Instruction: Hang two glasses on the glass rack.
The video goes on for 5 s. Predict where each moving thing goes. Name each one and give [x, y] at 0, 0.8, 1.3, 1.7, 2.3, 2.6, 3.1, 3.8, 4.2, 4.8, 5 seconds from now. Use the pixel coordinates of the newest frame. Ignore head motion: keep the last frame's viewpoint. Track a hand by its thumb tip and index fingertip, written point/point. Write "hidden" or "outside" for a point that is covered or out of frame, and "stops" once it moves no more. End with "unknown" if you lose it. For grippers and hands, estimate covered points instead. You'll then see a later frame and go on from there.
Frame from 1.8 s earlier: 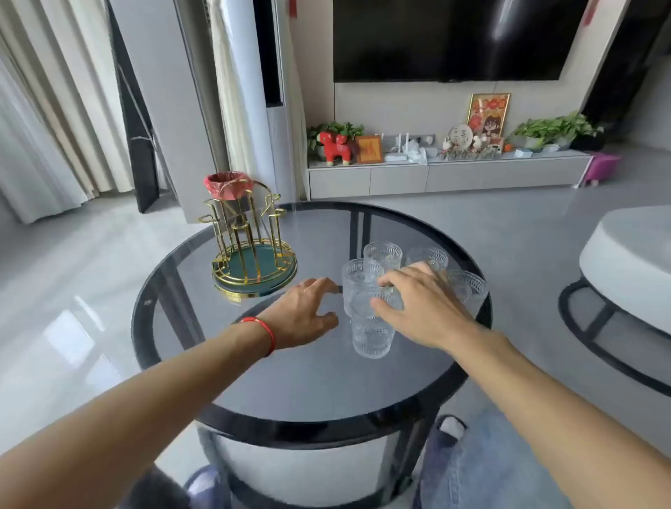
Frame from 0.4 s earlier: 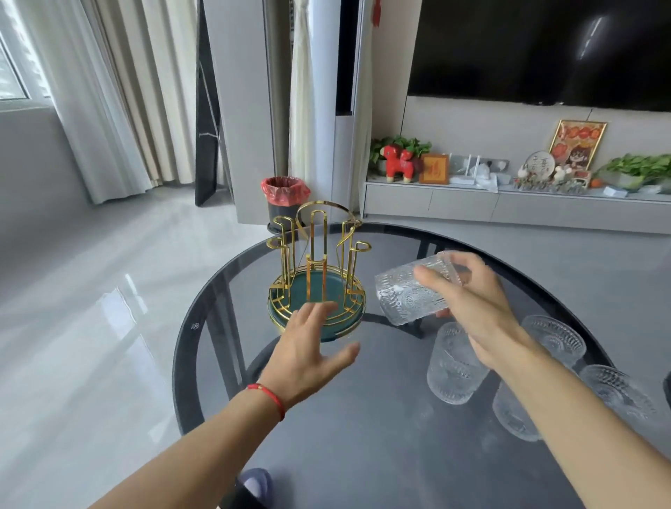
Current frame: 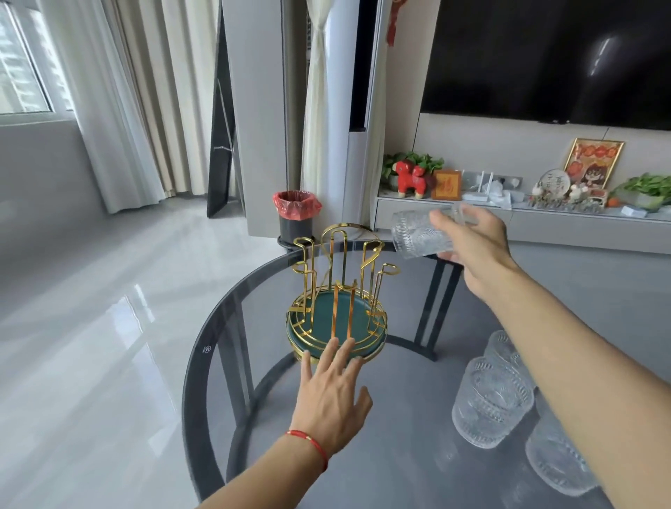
clear ribbed glass: [425, 232] [339, 252] stops
clear ribbed glass: [491, 404] [491, 404] [491, 404] [491, 404] [497, 399] [475, 394] [414, 351] [407, 235] [384, 243] [373, 260] [370, 259]
left hand: [367, 386]/[361, 354] [363, 388]/[359, 358] [362, 384]/[356, 356] [363, 383]/[357, 355] [528, 440]/[484, 354] [512, 404]/[465, 336] [423, 350]/[391, 310] [357, 385]/[354, 362] [356, 383]/[355, 364] stops
right hand: [429, 213]/[449, 207] [338, 249]/[328, 226] [333, 233]/[324, 229] [358, 211]/[352, 221] [533, 349]/[513, 344] [538, 365]/[521, 360] [452, 348]/[427, 346] [407, 224]/[429, 206] [382, 242]/[389, 212] [374, 269]/[366, 230] [372, 268]/[362, 230]

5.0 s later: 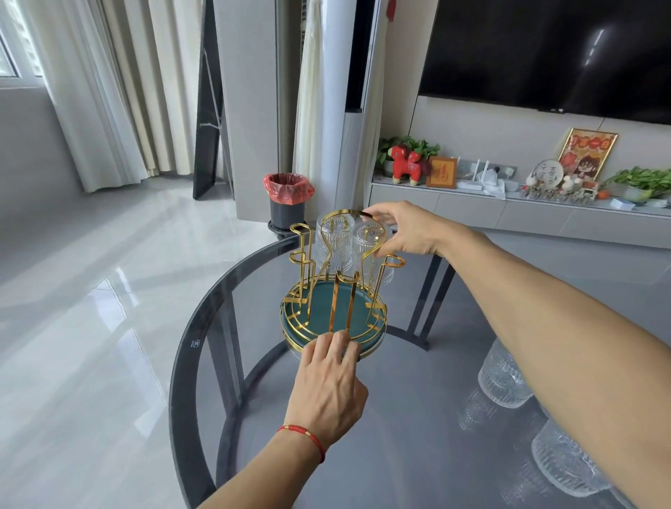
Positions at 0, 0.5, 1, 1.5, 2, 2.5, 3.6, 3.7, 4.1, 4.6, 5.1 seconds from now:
clear ribbed glass: [569, 460] [569, 460] [569, 460] [580, 444] [475, 383] [448, 347] [300, 222] [301, 235] [298, 256] [305, 254] [305, 254]
left hand: [355, 379]/[353, 359] [344, 376]/[348, 357] [456, 441]/[455, 402] [635, 482]/[566, 391] [498, 403]/[452, 350] [386, 379]/[369, 343] [369, 392]/[366, 353] [369, 391]/[367, 355] [366, 390]/[367, 354] [366, 389]/[365, 354] [517, 422]/[490, 347]
right hand: [375, 260]/[364, 218] [415, 262]/[405, 233] [515, 396]/[489, 379] outside/[653, 392] [510, 376]/[470, 370] [458, 344]/[461, 320] [287, 220]/[302, 181] [285, 232]/[298, 195] [290, 252]/[297, 220] [369, 289]/[356, 259] [545, 399]/[523, 382]

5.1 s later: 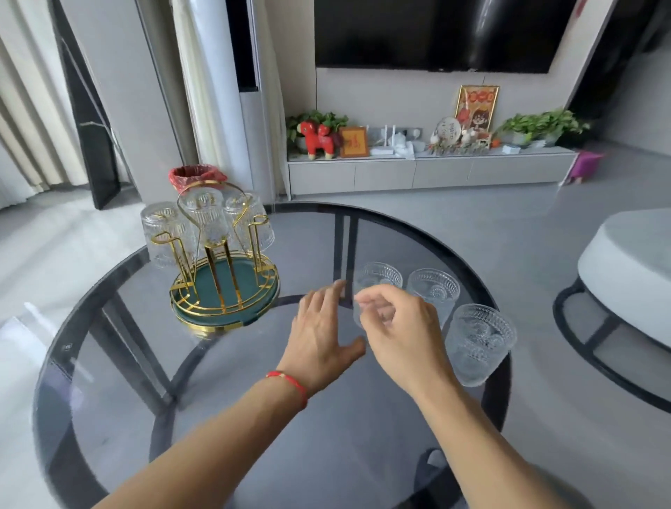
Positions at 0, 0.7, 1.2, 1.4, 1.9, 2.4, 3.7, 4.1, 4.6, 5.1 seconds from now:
clear ribbed glass: [377, 287] [335, 320] [309, 297] [314, 262] [262, 220] [256, 244] stops
clear ribbed glass: [478, 343] [478, 343] [478, 343] [478, 343] [478, 343] [478, 343] [478, 343] [469, 348] [321, 326] [278, 270]
left hand: [366, 338]/[344, 282] [344, 311]/[315, 295] [262, 302]/[261, 292] [254, 334]/[244, 310] [254, 338]/[243, 309] [254, 336]/[243, 309] [483, 373]/[446, 310] [512, 374]/[458, 310] [338, 336]/[312, 290] [230, 318]/[231, 302]
right hand: [370, 310]/[355, 301] [366, 304]/[371, 291] [334, 284]/[324, 286] [330, 245]/[339, 242] [245, 200]/[270, 172] [231, 235]/[258, 198] [489, 306]/[498, 298] [509, 313]/[478, 332] [353, 320]/[330, 327] [284, 266]/[295, 237]

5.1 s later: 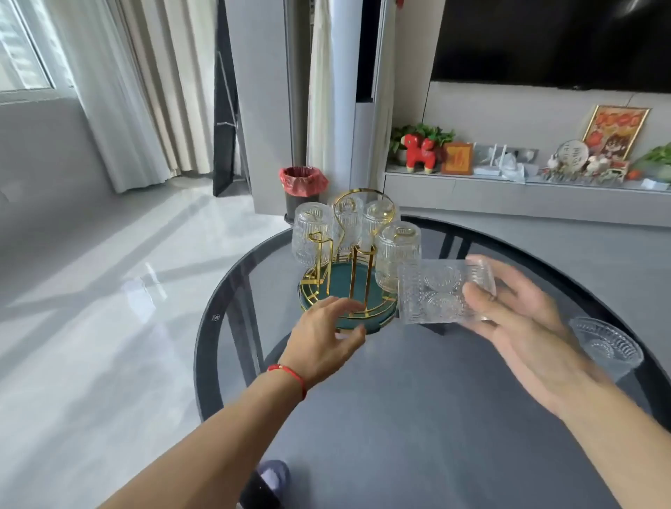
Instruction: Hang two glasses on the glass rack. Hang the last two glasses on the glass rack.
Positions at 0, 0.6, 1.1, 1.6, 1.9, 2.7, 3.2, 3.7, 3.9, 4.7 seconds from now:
clear ribbed glass: [445, 291] [329, 233] [318, 261] stops
clear ribbed glass: [604, 349] [604, 349] [604, 349] [604, 349] [580, 354] [479, 376] [448, 325] [403, 247] [382, 244] [361, 274]
left hand: [364, 325]/[363, 308] [380, 372]/[378, 318] [375, 375]/[372, 326] [373, 362]/[366, 324] [416, 373]/[419, 337] [497, 376]/[464, 323] [434, 319]/[418, 291] [366, 362]/[363, 322] [366, 365]/[361, 334] [363, 360]/[354, 347]
right hand: [463, 289]/[460, 258] [320, 231]/[336, 188] [303, 252]/[318, 216] [397, 298]/[393, 272] [566, 351]/[596, 315] [462, 395]/[459, 334] [477, 322]/[450, 317] [403, 232]/[416, 195] [372, 229]/[381, 193] [351, 253]/[354, 231]

